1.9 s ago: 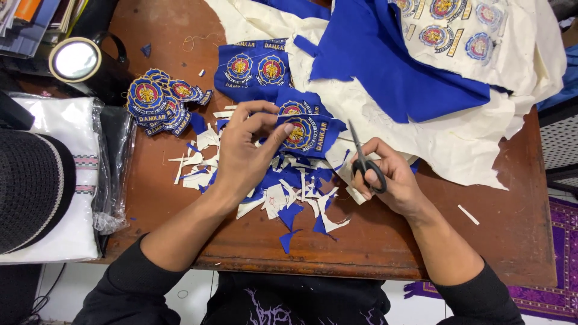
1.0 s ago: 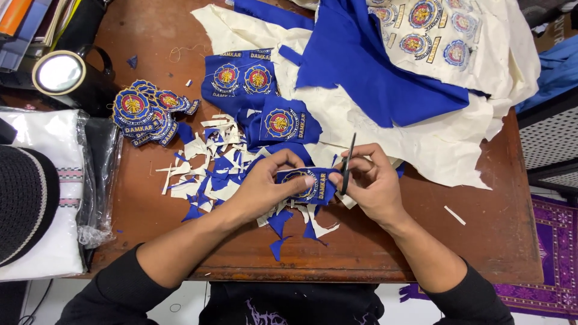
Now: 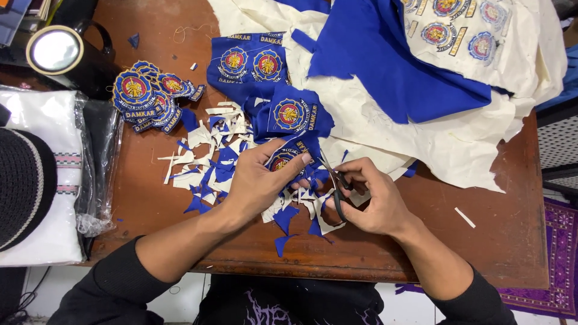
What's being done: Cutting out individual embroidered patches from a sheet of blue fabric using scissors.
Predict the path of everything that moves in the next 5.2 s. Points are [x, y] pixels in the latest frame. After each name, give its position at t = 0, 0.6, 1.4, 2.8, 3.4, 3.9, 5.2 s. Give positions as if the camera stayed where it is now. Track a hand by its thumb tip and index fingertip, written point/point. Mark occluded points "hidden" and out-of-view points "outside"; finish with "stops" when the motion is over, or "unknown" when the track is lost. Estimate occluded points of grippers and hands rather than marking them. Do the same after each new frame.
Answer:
black-handled scissors: [335, 179] [334, 179] [335, 182] [335, 185] [342, 180] [348, 170] [355, 167]
blue fabric piece with one embroidered patch: [291, 161] [293, 166] [298, 172] [300, 179] [301, 180] [312, 192] [307, 150]
left hand: [309, 156]/[309, 158] [315, 163]/[315, 165] [318, 173]/[318, 176] [312, 170]/[314, 180] [313, 168]/[314, 177] [319, 196]/[320, 184] [318, 168]/[317, 165]
right hand: [328, 202]/[338, 171] [329, 196]/[335, 170] [331, 202]/[335, 175] [331, 204]/[331, 176] [336, 194]/[336, 172] [340, 186]/[348, 156] [341, 183]/[349, 153]

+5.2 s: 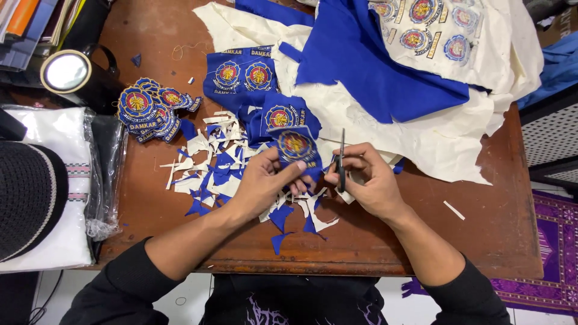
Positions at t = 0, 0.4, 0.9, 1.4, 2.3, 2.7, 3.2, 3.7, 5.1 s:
black-handled scissors: [341, 162] [337, 169] [321, 187] stops
blue fabric piece with one embroidered patch: [295, 149] [278, 139] [268, 138] [275, 153] [273, 147] [272, 145] [275, 149] stops
left hand: [306, 165]/[306, 163] [292, 155]/[293, 158] [287, 154]/[287, 157] [291, 163]/[293, 164] [294, 160]/[292, 175] [293, 158]/[289, 177] [298, 159]/[292, 183] stops
right hand: [329, 178]/[335, 150] [324, 188]/[319, 165] [317, 211]/[312, 176] [315, 209]/[312, 179] [319, 203]/[309, 188] [319, 203]/[308, 191] [314, 208]/[311, 191] [316, 204]/[311, 192] [313, 200]/[308, 191]

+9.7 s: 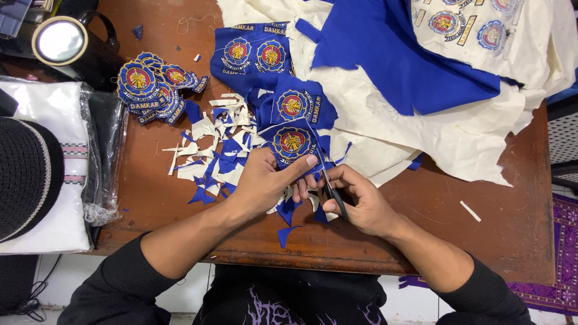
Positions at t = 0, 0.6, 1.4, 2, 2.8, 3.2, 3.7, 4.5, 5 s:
blue fabric piece with one embroidered patch: [292, 144] [292, 143] [293, 144] [293, 150] [298, 155] [297, 154] [308, 143] [323, 138] [326, 136]
left hand: [315, 157]/[311, 179] [315, 156]/[310, 176] [314, 158]/[311, 168] [306, 161]/[303, 175] [320, 165]/[318, 178] [321, 165]/[318, 181] [311, 153]/[308, 158] [315, 166]/[299, 137] [315, 162]/[305, 134]

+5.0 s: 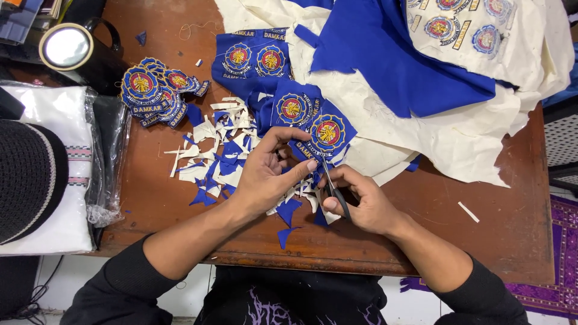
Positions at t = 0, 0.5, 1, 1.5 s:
blue fabric piece with one embroidered patch: [324, 137] [331, 135] [336, 128] [334, 127]
left hand: [313, 163]/[304, 135] [318, 159]/[311, 127] [322, 150]/[317, 121] [321, 149]/[315, 121]

